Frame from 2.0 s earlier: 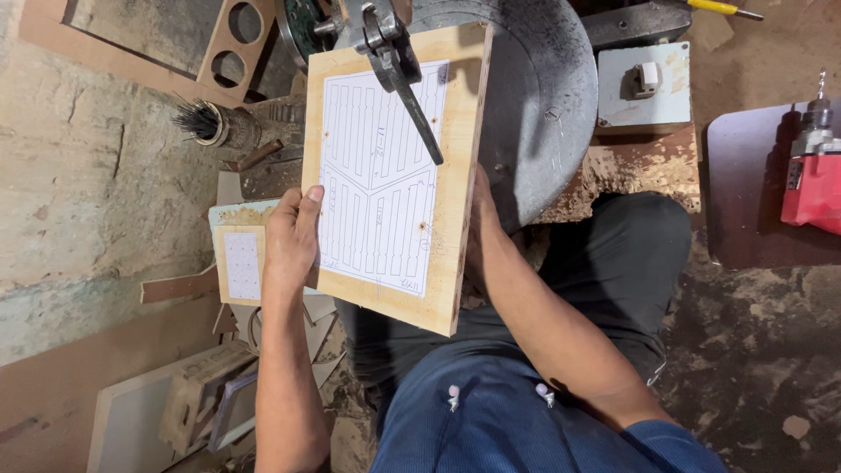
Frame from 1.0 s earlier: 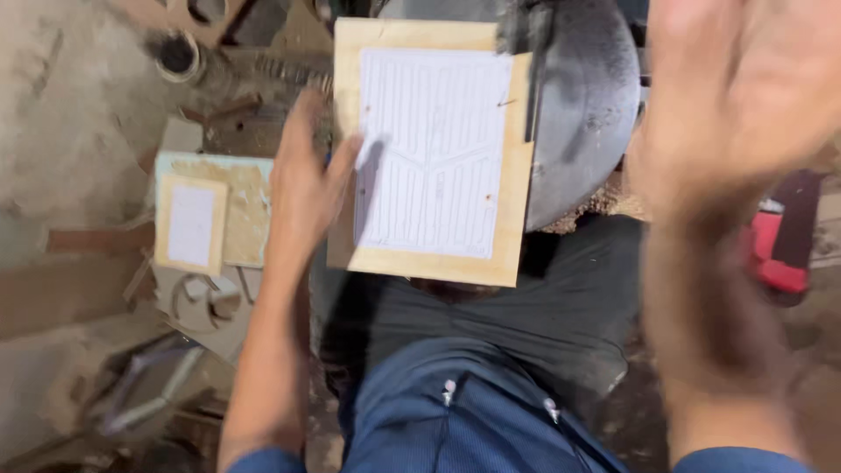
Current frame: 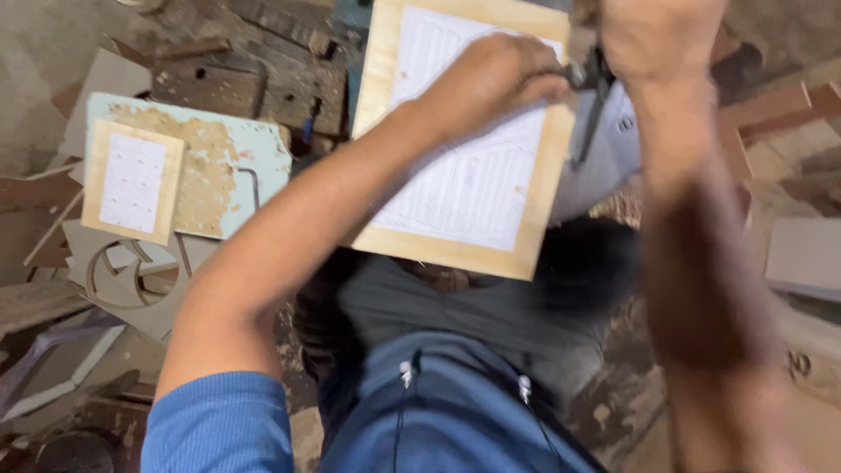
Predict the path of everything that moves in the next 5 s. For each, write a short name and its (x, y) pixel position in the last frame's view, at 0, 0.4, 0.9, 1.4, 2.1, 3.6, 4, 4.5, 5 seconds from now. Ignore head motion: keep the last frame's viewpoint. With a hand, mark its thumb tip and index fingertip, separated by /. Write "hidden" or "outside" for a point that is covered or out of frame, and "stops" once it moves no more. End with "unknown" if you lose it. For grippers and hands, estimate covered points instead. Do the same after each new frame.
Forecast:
large wooden board with paper slot template: (460, 138) (481, 165) (464, 135) stops
left hand: (564, 95)/(557, 73) (411, 125)/(391, 70) (392, 174)/(390, 140) (394, 172)/(390, 128) (394, 169)/(389, 126) (389, 164)/(388, 126) stops
right hand: (540, 25)/(565, 10) (614, 77)/(651, 50) (606, 131)/(633, 93) (605, 120)/(612, 96) (569, 120)/(581, 100) (563, 116)/(578, 78) (567, 111)/(576, 79) (565, 112)/(576, 84) (567, 114)/(575, 100)

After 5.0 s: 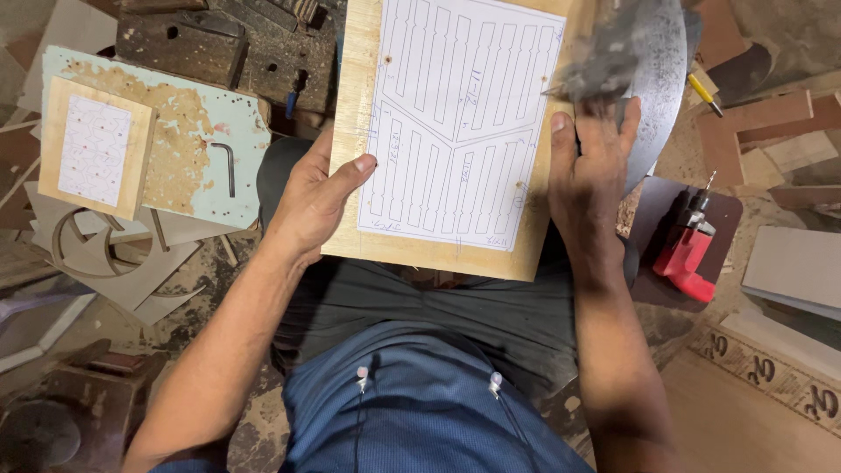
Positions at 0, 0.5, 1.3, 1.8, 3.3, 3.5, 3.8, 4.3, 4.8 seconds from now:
large wooden board with paper slot template: (455, 131) (452, 127) (457, 126) (456, 117) (456, 113) (459, 118) (466, 132) (512, 165) (524, 168)
left hand: (370, 160)/(372, 120) (365, 157)/(371, 128) (368, 153)/(373, 122) (369, 154)/(369, 119) (481, 47)/outside unknown
right hand: (559, 124)/(568, 110) (555, 121)/(573, 88) (562, 112)/(569, 79) (562, 110)/(569, 77) (566, 98)/(569, 68) (570, 98)/(575, 62) (551, 194)/(573, 157) (634, 166)/(638, 145) (537, 272)/(569, 240)

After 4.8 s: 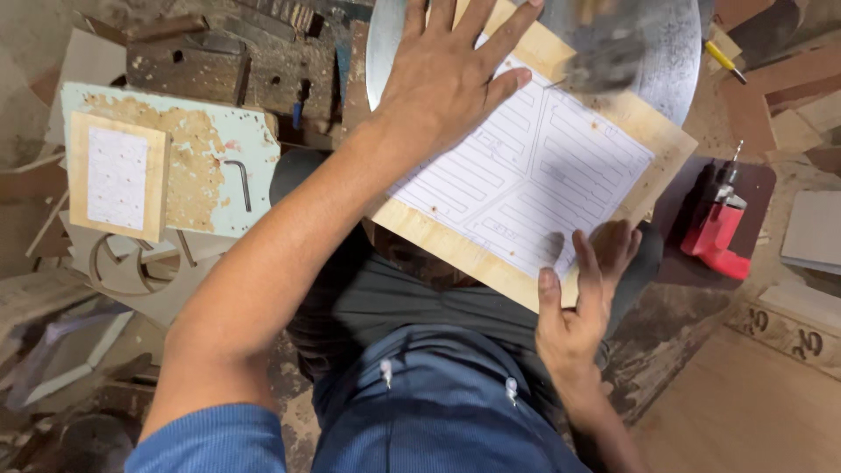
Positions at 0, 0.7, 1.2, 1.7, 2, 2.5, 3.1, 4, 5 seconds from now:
large wooden board with paper slot template: (528, 160) (530, 154) (528, 149) (530, 144) (529, 145) (533, 136) (531, 130) (532, 122) (533, 109)
left hand: (526, 69)/outside (522, 64)/outside (521, 63)/outside (526, 57)/outside (527, 52)/outside (525, 45)/outside (520, 41)/outside (522, 29)/outside (520, 18)/outside
right hand: (551, 264)/(581, 229) (555, 249)/(590, 212) (558, 247)/(594, 210) (558, 245)/(594, 208) (560, 245)/(592, 208) (563, 236)/(594, 197) (569, 229)/(596, 191) (572, 220)/(598, 183) (575, 211)/(596, 177)

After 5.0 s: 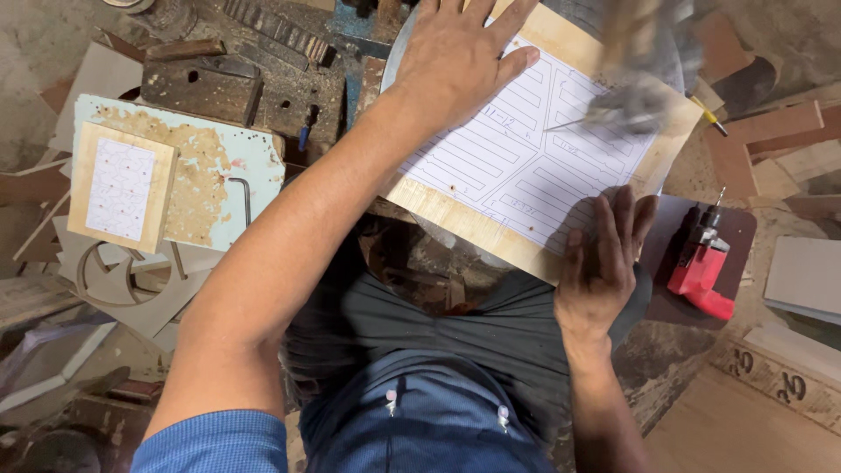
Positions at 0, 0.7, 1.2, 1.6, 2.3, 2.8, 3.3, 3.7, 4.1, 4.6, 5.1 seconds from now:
large wooden board with paper slot template: (541, 135) (545, 126) (545, 122) (541, 116) (534, 122) (530, 120) (548, 113) (531, 120) stops
metal pincers with one yellow handle: (708, 114) (708, 114) (708, 114) (708, 114) (725, 100) (742, 193) (783, 405) (723, 300) (739, 271) (632, 221) (698, 244)
left hand: (534, 52)/outside (533, 45)/outside (544, 66)/outside (540, 59)/outside (535, 66)/outside (536, 65)/outside (559, 116)/(547, 107) (561, 177)/(545, 206) (554, 150)/(557, 173) (530, 126)/(532, 148) (540, 142)/(541, 160)
right hand: (578, 233)/(600, 201) (585, 228)/(604, 194) (623, 228)/(634, 191) (631, 126)/(626, 114) (685, 108)/(711, 97) (756, 129)/(745, 138) (665, 303)/(617, 301) (552, 253)/(519, 215) (572, 240)/(533, 188) (507, 193)/(478, 198) (549, 209)/(510, 181)

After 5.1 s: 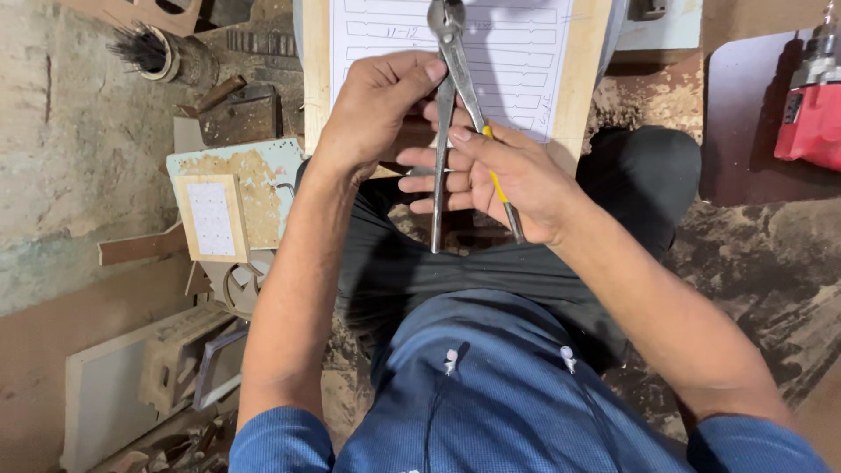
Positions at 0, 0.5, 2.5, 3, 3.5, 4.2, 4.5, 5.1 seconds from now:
metal pincers with one yellow handle: (463, 118) (452, 116) outside stops
left hand: (434, 67)/(452, 83) (419, 59)/(436, 54) unknown
right hand: (461, 132)/(426, 118) (461, 140)/(431, 153) (506, 137)/(524, 101) (556, 101)/(567, 73) outside (553, 118)/(551, 93) (562, 114)/(562, 68) (549, 117)/(553, 71)

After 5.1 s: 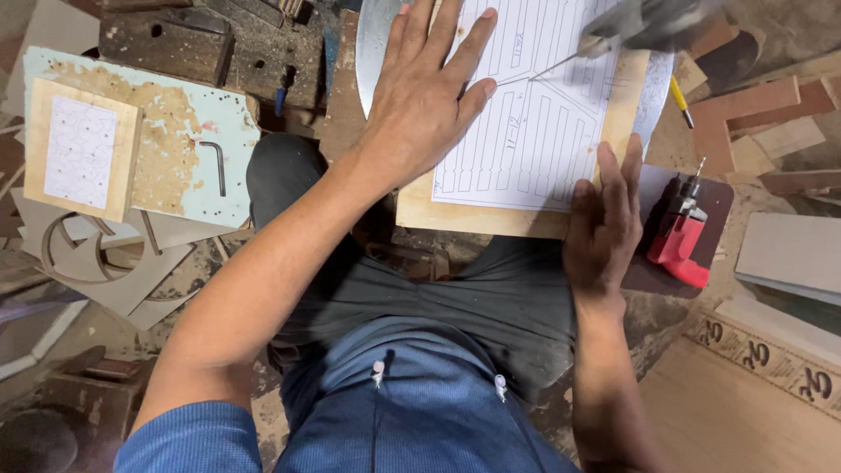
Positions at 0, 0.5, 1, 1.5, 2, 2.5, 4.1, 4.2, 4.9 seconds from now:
large wooden board with paper slot template: (532, 76) (528, 71) (532, 68) (532, 64) (532, 62) (534, 56) (539, 44) (536, 43) (540, 36)
left hand: (492, 82)/(488, 8) (494, 76)/(490, 4) (499, 74)/outside (499, 67)/outside (497, 64)/outside (498, 56)/outside unknown
right hand: (585, 181)/(605, 146) (585, 177)/(603, 145) (582, 181)/(602, 148) (585, 174)/(606, 142) (585, 171)/(605, 138) (586, 168)/(609, 134) (593, 150)/(610, 117) (592, 148)/(612, 114) (597, 144)/(613, 109)

